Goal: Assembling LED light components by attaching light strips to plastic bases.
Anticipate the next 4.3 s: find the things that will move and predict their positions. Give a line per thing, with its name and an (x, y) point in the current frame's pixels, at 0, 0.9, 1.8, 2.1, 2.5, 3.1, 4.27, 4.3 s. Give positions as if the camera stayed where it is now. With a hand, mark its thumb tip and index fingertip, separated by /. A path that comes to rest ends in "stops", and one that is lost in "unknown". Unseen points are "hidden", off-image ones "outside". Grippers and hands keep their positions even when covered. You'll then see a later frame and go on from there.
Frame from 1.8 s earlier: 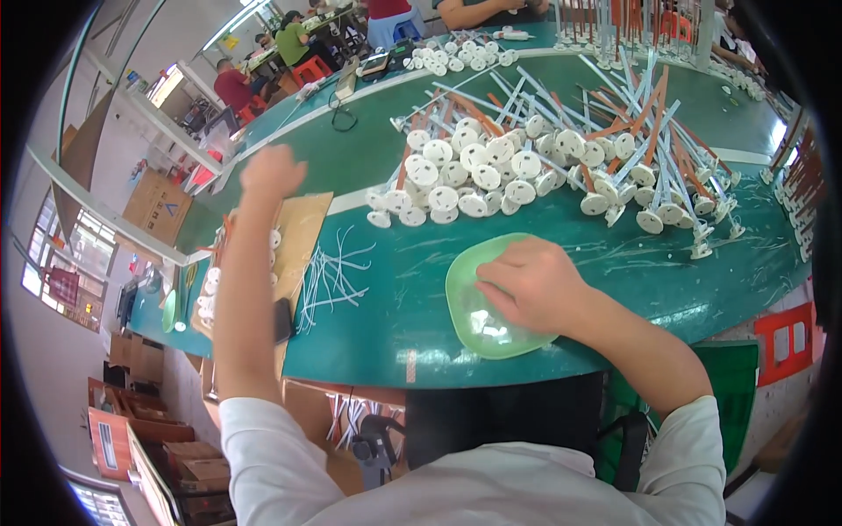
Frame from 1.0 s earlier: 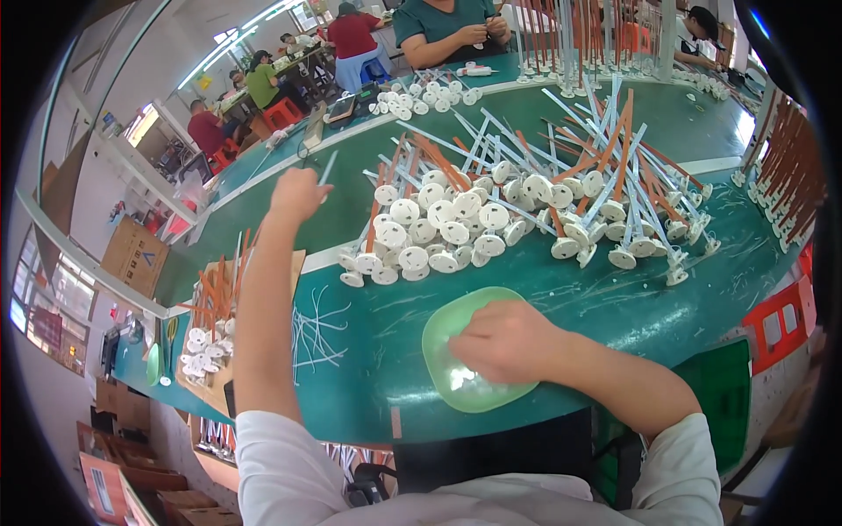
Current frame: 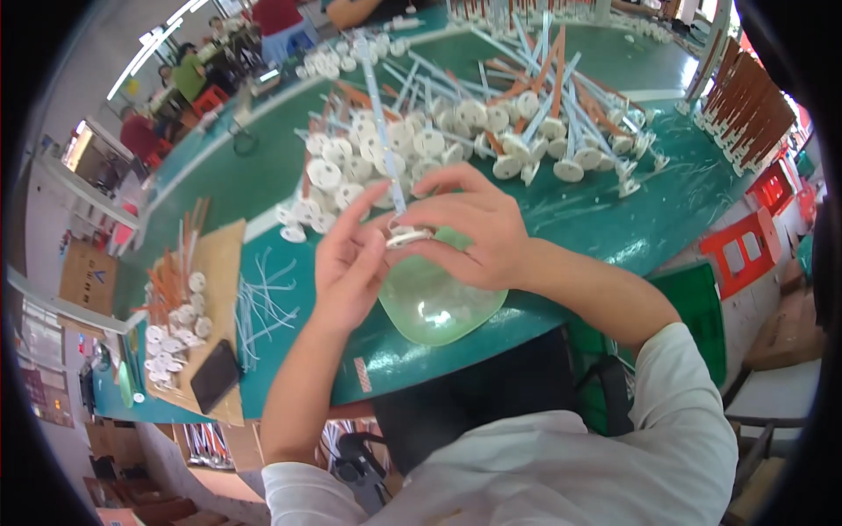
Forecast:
LED strip with round white base: (407, 234) (397, 243) (374, 209) (382, 212) (381, 219) (380, 222) (366, 225) (368, 228)
left hand: (381, 231)/(390, 180) (386, 250)/(391, 233) (374, 212)/(383, 190) (382, 219)/(389, 196) (380, 218)/(388, 196) (377, 222)/(386, 199) (353, 236)/(364, 191) (358, 240)/(365, 192)
right hand: (420, 244)/(408, 218) (422, 241)/(412, 231) (417, 270)/(407, 255) (416, 279)/(408, 269) (422, 264)/(419, 252) (436, 282)/(432, 277) (421, 239)/(412, 231) (420, 241)/(411, 234)

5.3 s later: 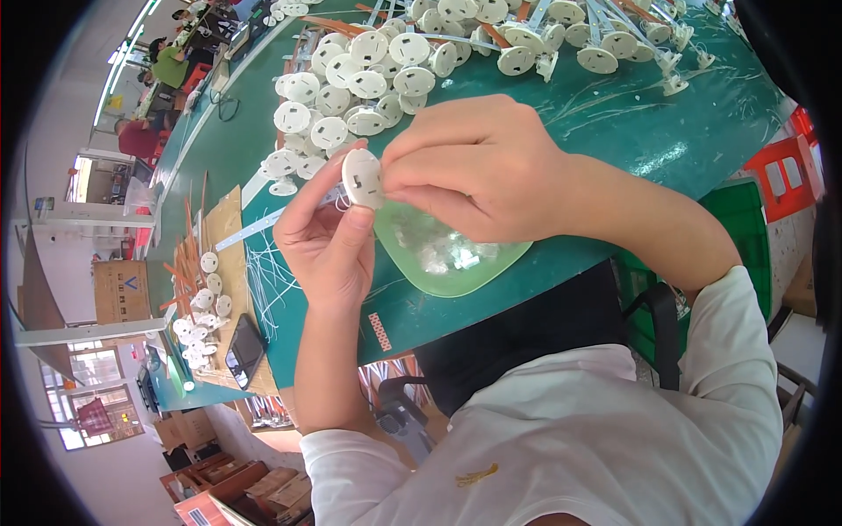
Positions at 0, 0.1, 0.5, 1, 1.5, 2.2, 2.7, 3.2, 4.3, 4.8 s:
LED strip with round white base: (362, 179) (363, 181) (368, 169) (207, 280) (169, 316) hidden hidden hidden hidden hidden
LED strip with round white base: hidden hidden hidden hidden hidden hidden (251, 249) (226, 340) (388, 180) (383, 180)
left hand: (370, 212)/(339, 154) (375, 215)/(341, 158) (390, 206)/(346, 152) (187, 245)/(193, 233) (179, 318)/(169, 315) (289, 171)/(285, 148) (269, 276)/(249, 233) (238, 343)/(214, 330) (376, 197)/(387, 157) (361, 187)/(374, 146)
right hand: (409, 191)/(403, 185) (408, 189)/(400, 181) (422, 188)/(405, 174) (418, 173)/(408, 164) (432, 194)/(429, 189) (430, 226)/(439, 214) (431, 224)/(441, 213) (425, 237)/(430, 228) (415, 178)/(398, 157) (413, 169)/(399, 159)

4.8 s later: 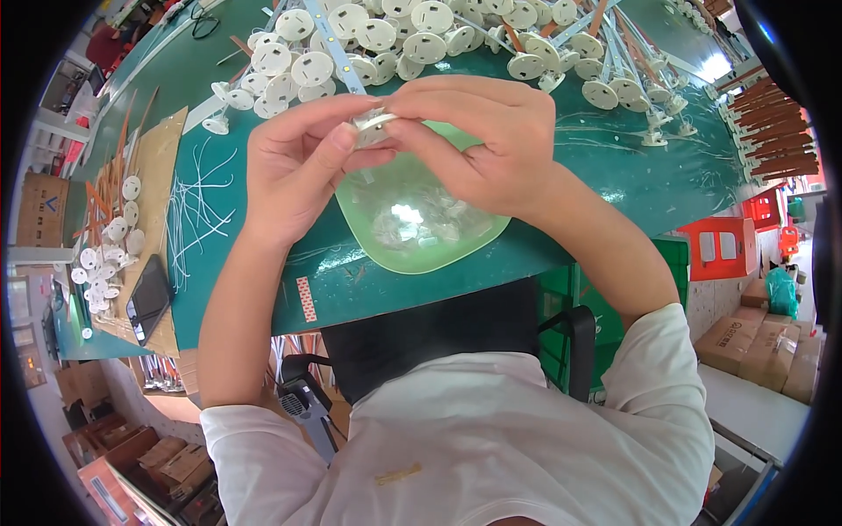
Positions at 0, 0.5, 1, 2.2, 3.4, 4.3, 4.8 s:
LED strip with round white base: (371, 128) (337, 92) (365, 112) (355, 103) (336, 132) (331, 120) (323, 114)
left hand: (344, 128)/(372, 91) (325, 90)/(343, 65) (366, 134)/(377, 99) (333, 114)/(352, 73) (349, 191)/(308, 80) (350, 155)/(322, 87) (343, 142)/(313, 79)
right hand: (406, 126)/(399, 110) (400, 176)/(389, 156) (418, 189)/(410, 180) (404, 130)/(391, 116) (389, 156)/(401, 140) (379, 143)/(383, 134) (377, 141)/(372, 127)

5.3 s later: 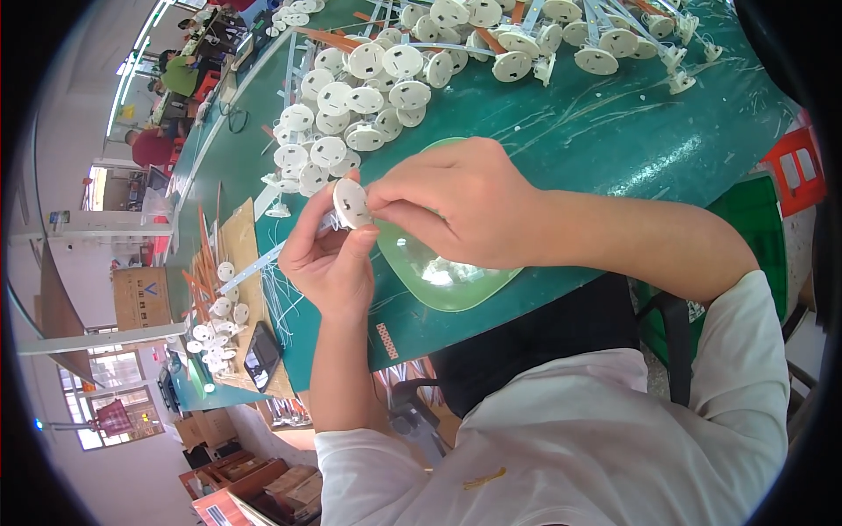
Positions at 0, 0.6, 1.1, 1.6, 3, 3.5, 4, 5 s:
LED strip with round white base: (350, 204) (361, 204) (219, 222) hidden hidden hidden hidden hidden
LED strip with round white base: hidden hidden hidden hidden (243, 262) (379, 223) (371, 237) (336, 190)
left hand: (377, 224)/(329, 176) (396, 222)/(346, 175) (231, 223)/(227, 199) (201, 310)/(189, 303) (224, 278)/(226, 244) (370, 240)/(318, 150) (354, 256)/(349, 157) (349, 211)/(326, 175)
right hand: (391, 215)/(385, 205) (403, 216)/(396, 212) (410, 159)/(395, 141) (408, 194)/(403, 190) (410, 218)/(402, 205) (406, 221)/(380, 210) (408, 222)/(380, 216) (428, 174)/(416, 166)

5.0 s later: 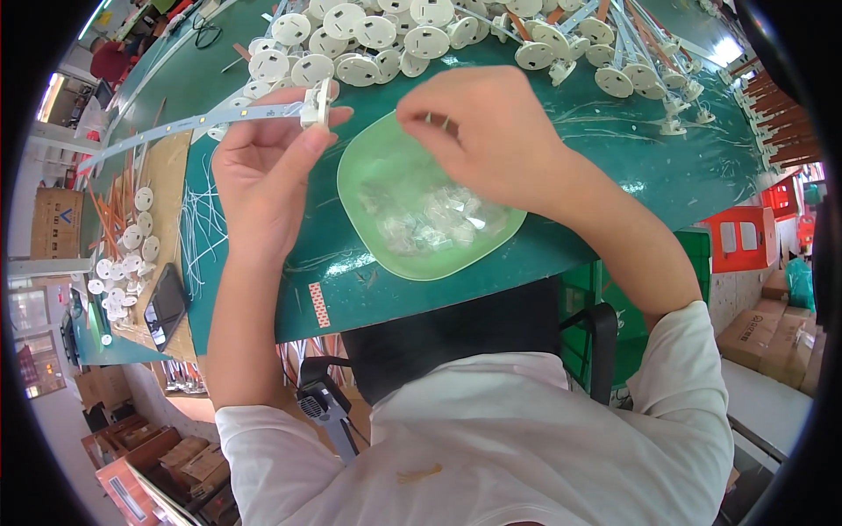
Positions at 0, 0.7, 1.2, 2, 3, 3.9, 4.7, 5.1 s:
LED strip with round white base: (316, 107) (360, 120) (341, 154) (341, 150) (338, 120) hidden hidden hidden
LED strip with round white base: hidden hidden hidden hidden hidden hidden (156, 247) (364, 148)
left hand: (325, 133)/(309, 87) (370, 147)/(350, 100) (350, 208)/(315, 106) (352, 207)/(324, 119) (356, 153)/(331, 104) (129, 200)/(102, 188) (190, 230)/(143, 210) (401, 162)/(350, 110)
right hand: (422, 121)/(412, 110) (435, 165)/(428, 152) (393, 167)/(397, 156) (396, 165)/(393, 150) (379, 136)/(374, 114) (393, 172)/(389, 135) (384, 190)/(373, 159) (393, 160)/(392, 129)

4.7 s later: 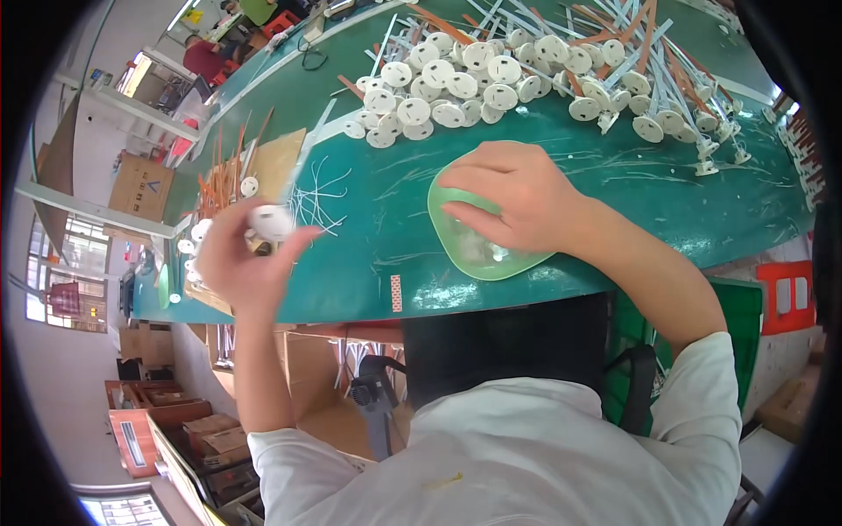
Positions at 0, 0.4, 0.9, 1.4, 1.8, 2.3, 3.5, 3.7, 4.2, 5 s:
LED strip with round white base: (271, 222) (445, 178) (445, 185) (441, 181) (426, 159) (429, 169) (424, 174) (423, 174) (422, 183) (434, 181)
left hand: (302, 217)/(266, 193) (472, 192)/(438, 150) (440, 209)/(449, 163) (433, 199)/(446, 166) (425, 181)/(425, 140) (428, 192)/(423, 162) unknown
right hand: (458, 211)/(451, 187) (465, 188)/(465, 166) (481, 185)/(456, 175) (468, 186)/(455, 170) (503, 157)/(490, 112) (513, 162)/(498, 131) (465, 187)/(462, 180) (463, 186)/(456, 180) (465, 206)/(454, 197) (476, 210)/(461, 193)

